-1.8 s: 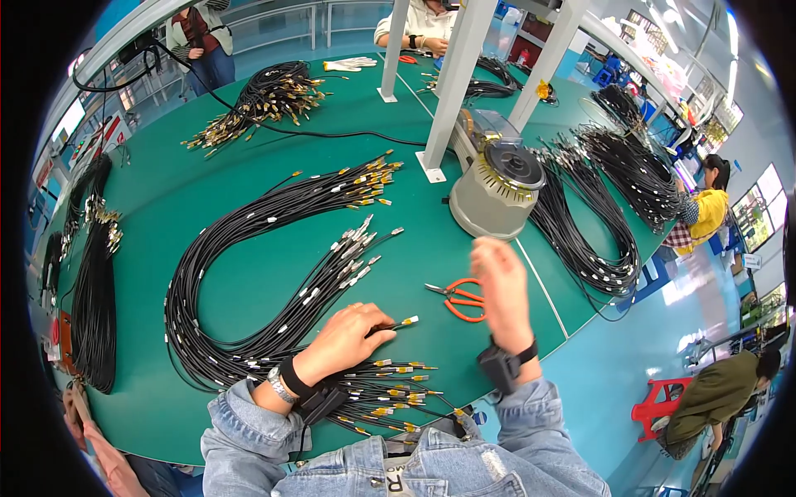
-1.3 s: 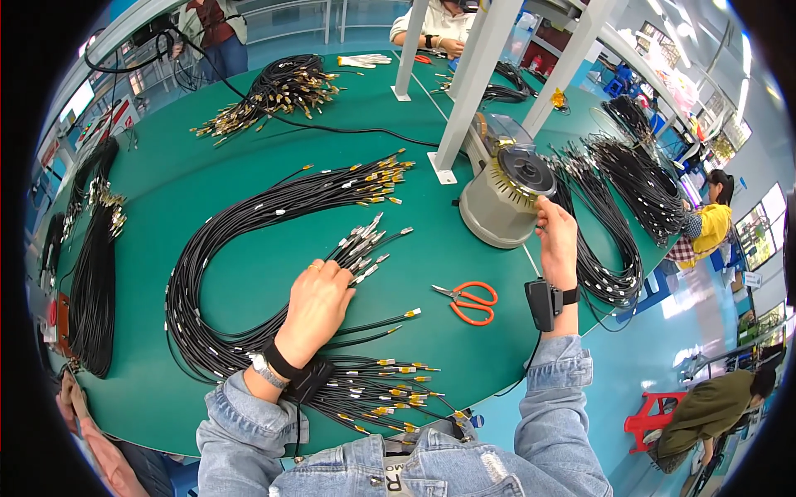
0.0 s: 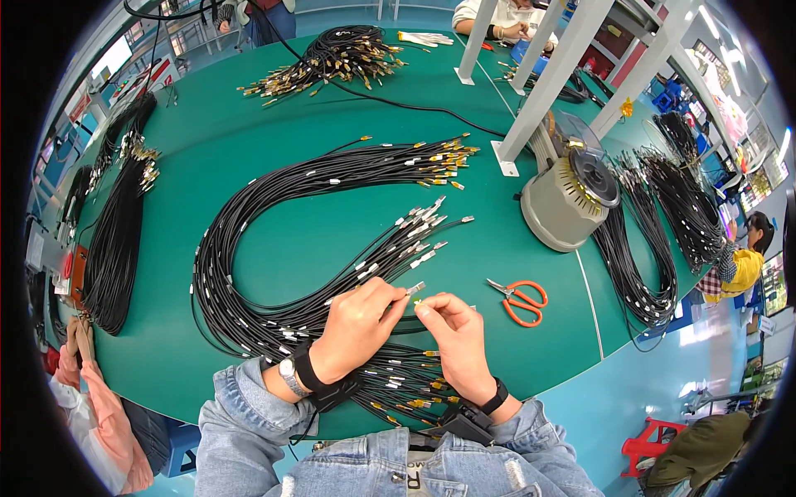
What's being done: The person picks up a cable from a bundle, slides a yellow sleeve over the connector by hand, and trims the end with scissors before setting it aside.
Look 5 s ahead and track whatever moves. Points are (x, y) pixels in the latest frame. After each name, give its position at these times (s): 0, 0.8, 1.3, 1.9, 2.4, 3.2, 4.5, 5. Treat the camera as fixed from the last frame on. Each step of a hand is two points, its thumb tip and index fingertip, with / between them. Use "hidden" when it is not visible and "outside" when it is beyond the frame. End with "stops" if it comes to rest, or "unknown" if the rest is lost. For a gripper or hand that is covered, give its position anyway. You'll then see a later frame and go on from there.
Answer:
black cable with metal connector: (409, 292) (414, 293) (414, 292) (403, 296) (405, 297) (404, 293) (403, 299) (402, 308)
left hand: (402, 301)/(398, 297) (404, 306)/(407, 290) (401, 303)/(407, 290) (402, 303)/(404, 288) (403, 303)/(404, 292) (400, 299)/(399, 294) (398, 302)/(395, 311) (398, 307)/(396, 326)

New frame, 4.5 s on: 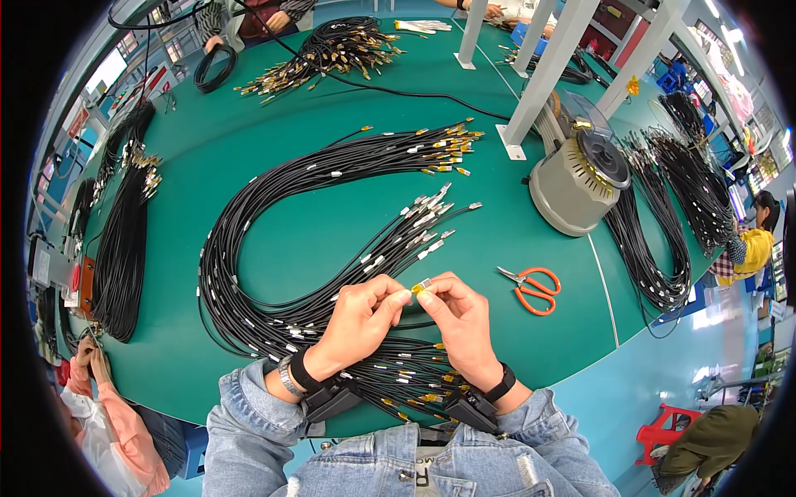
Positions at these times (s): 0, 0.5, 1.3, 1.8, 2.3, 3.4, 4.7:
black cable with metal connector: (410, 292) (410, 301) (437, 308) (437, 308) (437, 308) hidden hidden
yellow tape sleeve: (417, 288) (414, 298) (470, 299) (470, 299) (470, 299) hidden hidden
yellow tape sleeve: hidden hidden hidden (607, 188) (594, 221) (460, 274) (464, 280)
left hand: (406, 295)/(403, 305) (405, 300)/(405, 320) (416, 326)/(413, 311) (396, 293)/(394, 276) (398, 278)/(397, 270) (427, 303)/(429, 284) (437, 283)/(434, 271)
right hand: (421, 297)/(420, 297) (416, 298)/(416, 296) (554, 241)/(548, 234) (617, 187)/(608, 192) (606, 222)/(598, 234) (465, 286)/(465, 283) (465, 289)/(467, 288)

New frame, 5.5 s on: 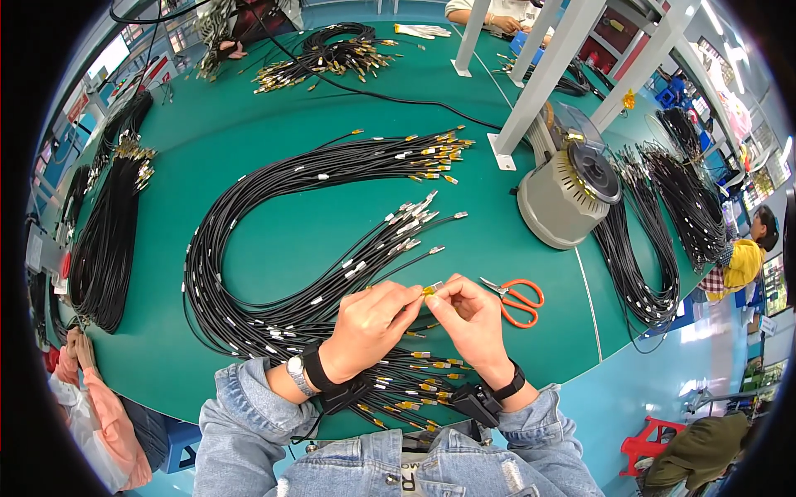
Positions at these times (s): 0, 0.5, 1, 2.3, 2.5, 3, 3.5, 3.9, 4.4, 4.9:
black cable with metal connector: (420, 294) (420, 294) (420, 294) (421, 291) (413, 293) (414, 291) (414, 289) (413, 290) (418, 293) (411, 311)
yellow tape sleeve: (428, 291) (427, 291) (428, 291) (426, 292) (422, 292) (421, 289) (421, 286) (421, 287) (424, 289) (415, 309)
left hand: (417, 301)/(416, 292) (416, 302)/(414, 293) (418, 302)/(415, 294) (411, 302)/(424, 284) (414, 303)/(416, 285) (418, 298)/(418, 290) (418, 298)/(417, 290) (413, 296)/(405, 295) (416, 297)/(418, 307) (413, 308)/(411, 332)

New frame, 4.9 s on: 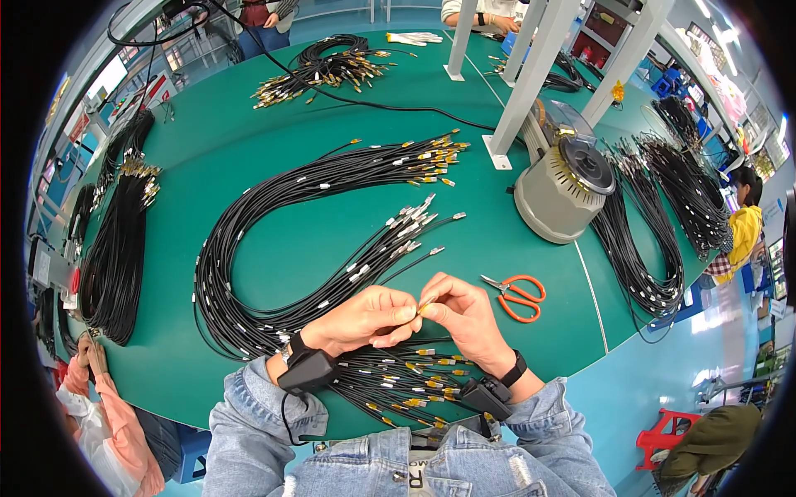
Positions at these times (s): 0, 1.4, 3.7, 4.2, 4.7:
black cable with metal connector: (415, 311) (418, 337) hidden hidden hidden
black cable with metal connector: (417, 260) (414, 265) (445, 280) stops
yellow tape sleeve: (419, 308) (457, 334) hidden hidden hidden
yellow tape sleeve: hidden (607, 191) (454, 279) stops
left hand: (415, 306)/(415, 329) (386, 287)/(383, 282) (436, 287)/(431, 285) stops
right hand: (425, 308)/(424, 305) (610, 193)/(602, 199) (456, 289)/(463, 293) stops

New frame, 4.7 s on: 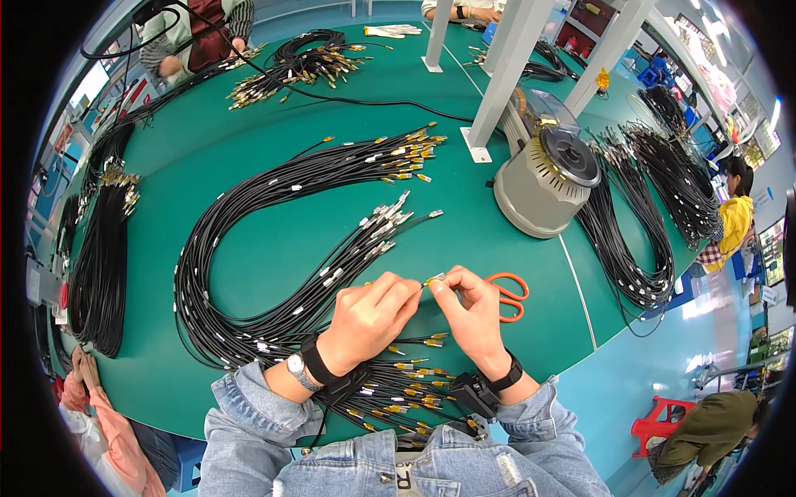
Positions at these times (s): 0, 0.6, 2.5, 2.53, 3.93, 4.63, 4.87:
black cable with metal connector: (422, 286) (419, 282) (420, 290) (420, 289) (403, 319) stops
black cable with metal connector: hidden hidden hidden hidden hidden (370, 258) (382, 274)
yellow tape sleeve: (430, 282) (426, 279) (426, 284) (426, 284) (440, 306) stops
yellow tape sleeve: hidden hidden hidden hidden hidden (562, 192) (447, 265)
left hand: (410, 293)/(409, 290) (411, 291)/(419, 271) (414, 288)/(415, 305) (414, 287)/(416, 305) (406, 305)/(403, 292) (359, 272)/(356, 267) (373, 280)/(369, 276)
right hand: (432, 287)/(437, 295) (431, 292)/(431, 291) (429, 294)/(430, 293) (430, 295)/(431, 294) (569, 200)/(557, 196) (569, 195)/(562, 198) (455, 268)/(452, 272)

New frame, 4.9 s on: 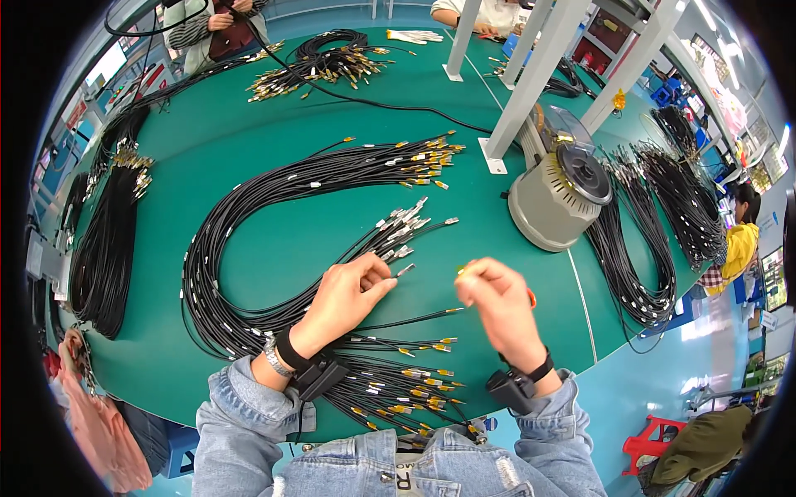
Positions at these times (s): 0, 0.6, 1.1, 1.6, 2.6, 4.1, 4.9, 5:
black cable with metal connector: (396, 276) (402, 296) (401, 296) (403, 299) (400, 300) (405, 297) stops
yellow tape sleeve: (461, 271) (409, 295) stops
left hand: (386, 281)/(382, 277) (397, 301)/(400, 295) (399, 301)/(401, 293) (399, 303)/(403, 289) (400, 306)/(407, 291) (394, 305)/(398, 289) stops
right hand: (469, 275)/(465, 278) (411, 306)/(412, 308) (415, 306)/(416, 309) (414, 305)/(414, 309) stops

